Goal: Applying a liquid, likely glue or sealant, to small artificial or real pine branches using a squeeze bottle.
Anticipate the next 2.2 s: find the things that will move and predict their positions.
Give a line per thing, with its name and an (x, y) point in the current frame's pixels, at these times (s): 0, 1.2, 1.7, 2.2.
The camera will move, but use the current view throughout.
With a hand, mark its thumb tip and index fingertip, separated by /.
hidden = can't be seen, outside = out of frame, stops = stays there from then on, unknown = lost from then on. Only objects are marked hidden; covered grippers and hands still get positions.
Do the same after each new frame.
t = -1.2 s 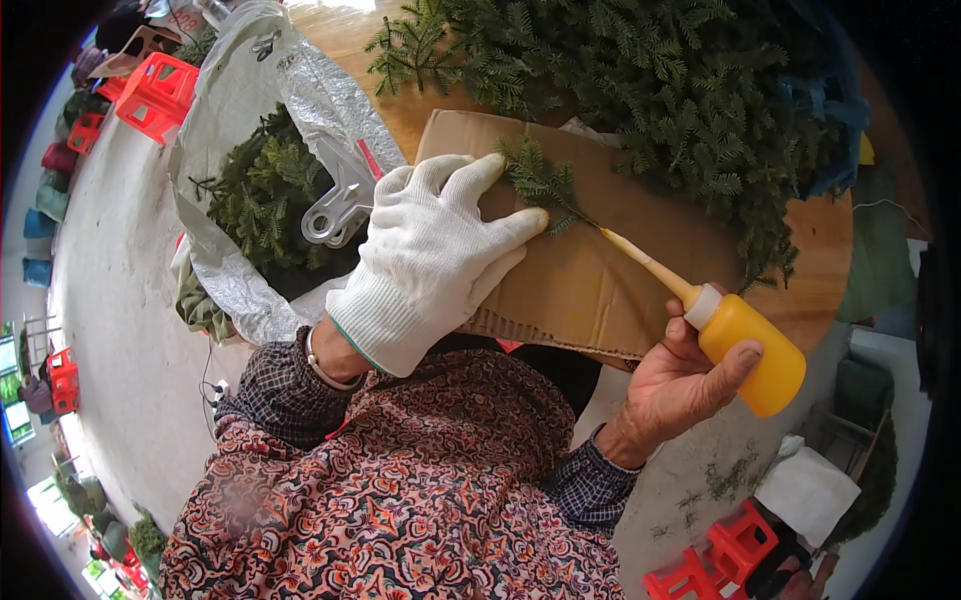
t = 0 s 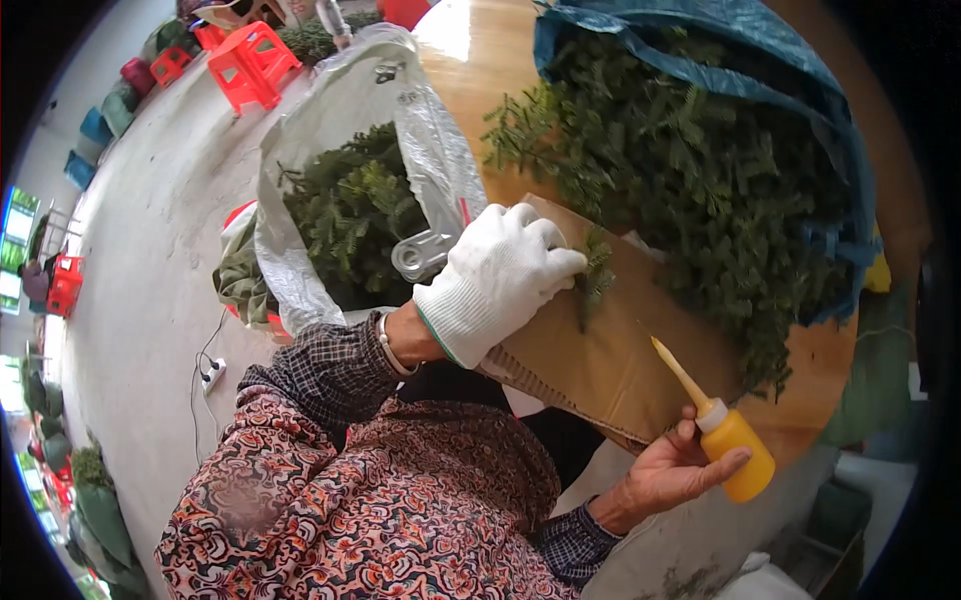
yellow squeeze bottle: (731, 447) (720, 453) (721, 458) (718, 472)
forked pine sprig: (529, 129) (529, 129) (541, 154) (514, 135)
left hand: (556, 279)/(568, 262) (536, 107)/(522, 110) (534, 119)/(524, 117) (493, 88)/(498, 92)
right hand: (747, 455)/(736, 421) (731, 457)/(725, 428) (730, 465)/(726, 434) (729, 481)/(727, 447)

